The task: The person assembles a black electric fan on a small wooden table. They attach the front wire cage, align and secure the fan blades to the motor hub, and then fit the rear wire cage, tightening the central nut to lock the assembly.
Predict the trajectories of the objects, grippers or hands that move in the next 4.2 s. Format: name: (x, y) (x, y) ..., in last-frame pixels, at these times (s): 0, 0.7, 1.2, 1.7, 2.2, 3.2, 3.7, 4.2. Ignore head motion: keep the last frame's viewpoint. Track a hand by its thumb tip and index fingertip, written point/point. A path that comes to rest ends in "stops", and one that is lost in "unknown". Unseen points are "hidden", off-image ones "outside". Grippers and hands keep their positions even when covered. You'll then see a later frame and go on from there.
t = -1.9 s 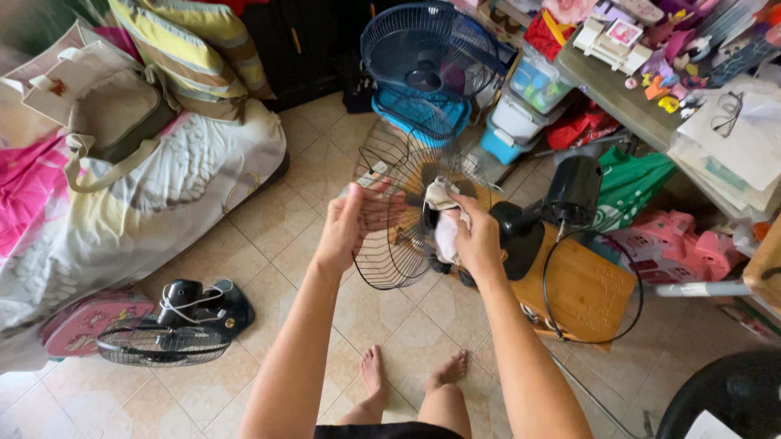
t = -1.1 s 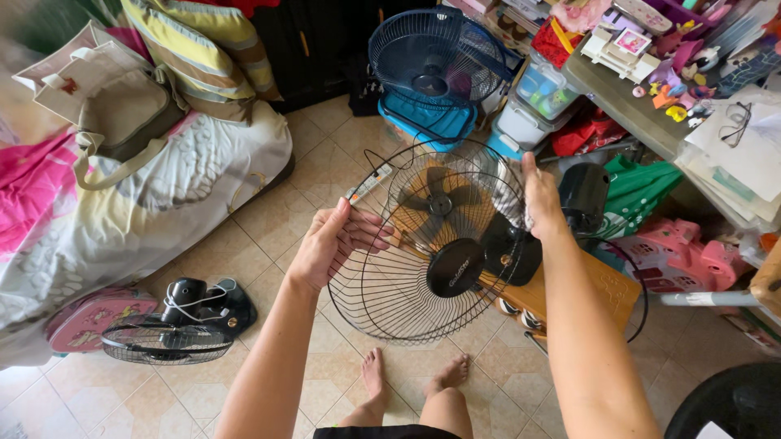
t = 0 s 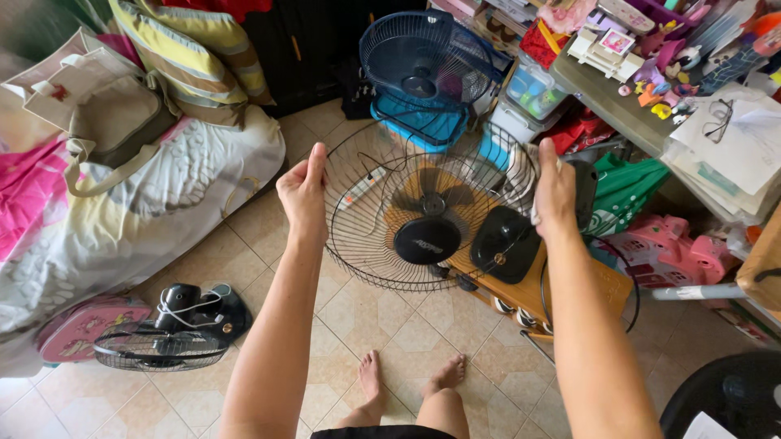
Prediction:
front wire fan cage with black logo cap: (427, 210) (398, 206) (419, 170) (413, 172) (405, 174) (439, 199) (440, 201) (454, 216)
white cleaning cloth: (521, 180) (497, 230) (456, 252) (434, 268) (481, 214) (510, 282) (528, 298) (552, 326)
left hand: (319, 145)/(326, 178) (285, 181)/(299, 210) (321, 217)/(345, 232) (330, 197)/(351, 183) (347, 198)/(368, 186) (430, 254)/(446, 241) (425, 259)/(439, 246) (461, 281)/(467, 269)
right hand: (550, 140)/(524, 159) (528, 202)/(504, 207) (484, 233)/(469, 244) (480, 244)/(456, 235) (476, 223)/(478, 222) (518, 278)/(511, 272) (535, 295)/(529, 289) (558, 325)/(555, 318)

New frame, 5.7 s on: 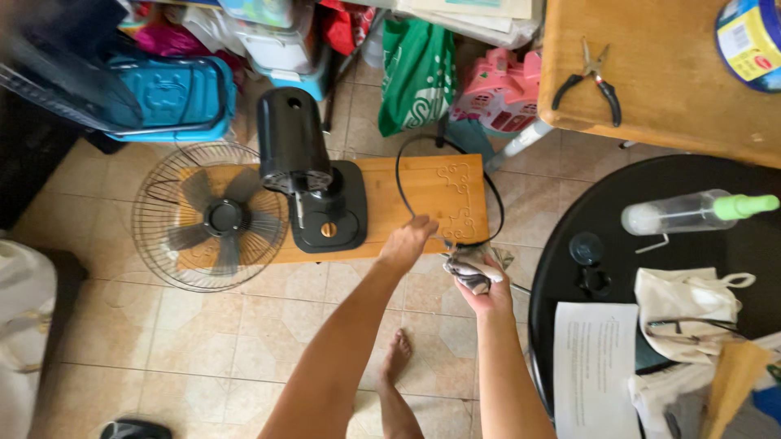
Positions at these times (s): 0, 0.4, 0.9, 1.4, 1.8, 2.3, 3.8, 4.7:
white cleaning cloth: (473, 270) (484, 252) (493, 212) (500, 209) (490, 212) (423, 223) (461, 127) (544, 165)
thin black fan rim ring: (449, 193) (460, 184) (465, 147) (484, 216) (476, 220) (415, 290) (432, 259) (539, 156)
left hand: (425, 234)/(436, 226) (435, 223)/(447, 214) (435, 200)/(439, 199) (472, 245)/(452, 247) (440, 230)/(442, 229) (424, 234)/(427, 246) (461, 152)/(469, 168) (463, 94)/(488, 119)
right hand: (487, 253)/(476, 248) (499, 239)/(487, 231) (512, 199)/(495, 194) (508, 197)/(493, 192) (494, 203)/(481, 203) (437, 234)/(436, 189) (477, 130)/(482, 92) (546, 166)/(536, 165)

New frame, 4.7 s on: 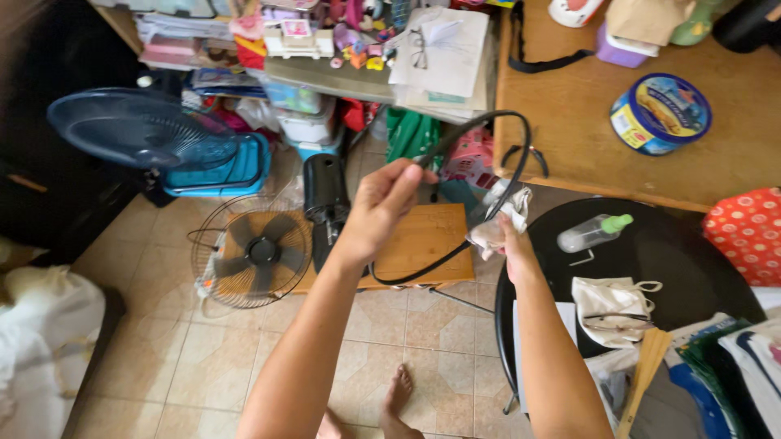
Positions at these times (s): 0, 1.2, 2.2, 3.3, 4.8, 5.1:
front wire fan cage with black logo cap: (256, 251) (256, 251) (256, 251) (244, 271) (437, 237) (432, 234)
white cleaning cloth: (503, 217) (569, 141) stops
thin black fan rim ring: (445, 199) (438, 204) (426, 249) (432, 238) stops
rear wire fan cage with open hub: (260, 251) (260, 251) (260, 251) (260, 251) (252, 243) (244, 252)
left hand: (418, 169)/(434, 182) (443, 256)/(455, 246) (310, 295)/(312, 304) (240, 336)/(238, 332) (273, 293)/(271, 292) (270, 306)/(269, 307)
right hand: (505, 218)/(499, 218) (482, 218)/(492, 211) (438, 301)/(452, 299) (304, 271)/(318, 260) (441, 281)/(444, 285) (388, 279)/(392, 268)

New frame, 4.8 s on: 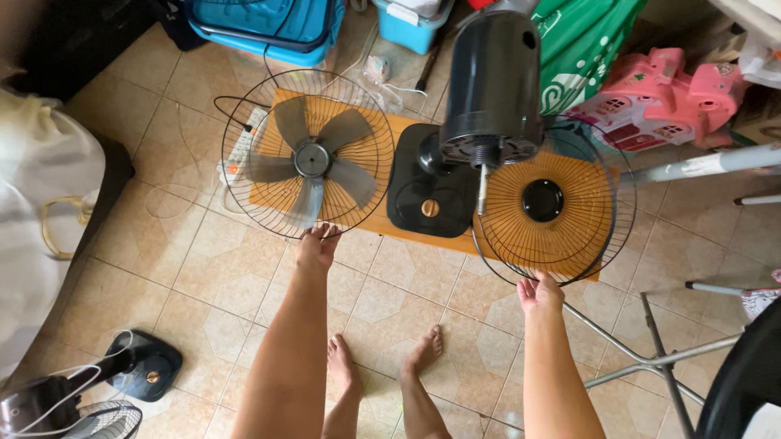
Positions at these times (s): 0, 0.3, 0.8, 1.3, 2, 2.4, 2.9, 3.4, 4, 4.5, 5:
rear wire fan cage with open hub: (307, 154) (296, 166) (287, 191) (300, 138) (505, 176) (493, 189) (499, 191) (510, 194) (502, 190) (489, 176) (489, 176)
grey five-blade fan propeller: (312, 160) (301, 173) (293, 207) outside (560, 214) (568, 225) stops
left hand: (318, 223)/(315, 220) (313, 239)/(310, 238) (288, 283)/(282, 272) (291, 275)/(288, 249) (425, 289)/(418, 261) (427, 289)/(421, 265) (416, 285)/(408, 263) (361, 236)/(367, 212) (354, 195)/(364, 177) (362, 171)/(367, 155) (367, 161)/(360, 141)
right hand: (539, 263)/(540, 267) (490, 254)/(500, 242) (337, 238)/(345, 215) (561, 176)/(584, 169) (540, 253)/(549, 238) (624, 245)/(594, 230) (668, 188)/(655, 151) (615, 233)/(612, 210) (590, 246)/(583, 223) (587, 223)/(584, 200) (603, 212)/(598, 187)

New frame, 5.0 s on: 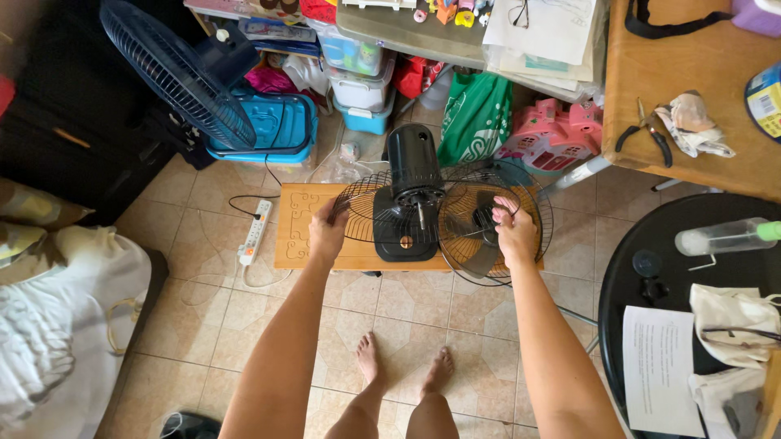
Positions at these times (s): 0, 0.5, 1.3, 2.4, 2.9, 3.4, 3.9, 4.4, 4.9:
rear wire fan cage with open hub: (421, 205) (418, 204) (417, 204) (436, 189) (425, 196) stops
black plastic lock nut: (652, 290) (652, 290) (652, 290) (638, 268) (661, 272) (459, 236) (426, 229) (427, 206) (423, 204)
left hand: (346, 213)/(339, 201) (341, 207)/(346, 199) (346, 209)/(340, 192) (402, 176)/(423, 146) (392, 181)/(411, 161) (400, 178)/(412, 164) stops
right hand: (503, 213)/(497, 198) (497, 212)/(492, 202) (492, 216)/(496, 205) (618, 274)/(651, 259) (633, 269)/(668, 263) (444, 240)/(464, 224) (407, 226)/(434, 219) (412, 204)/(433, 206) (406, 200)/(429, 198)

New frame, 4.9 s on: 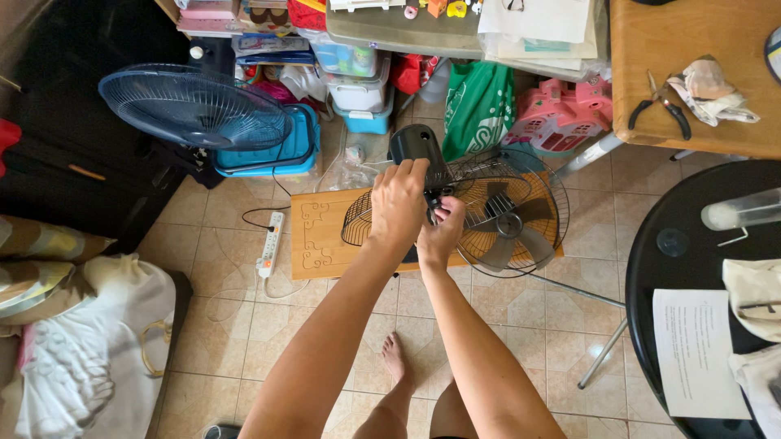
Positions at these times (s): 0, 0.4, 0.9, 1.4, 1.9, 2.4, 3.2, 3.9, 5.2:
right hand: (418, 203)/(442, 199) (429, 196)/(435, 201) (443, 194)/(445, 197) (448, 198)/(446, 201) (450, 211)/(446, 201) (459, 207)/(457, 201) (447, 216)/(441, 206) (449, 214)/(448, 204) (447, 197)/(443, 204)

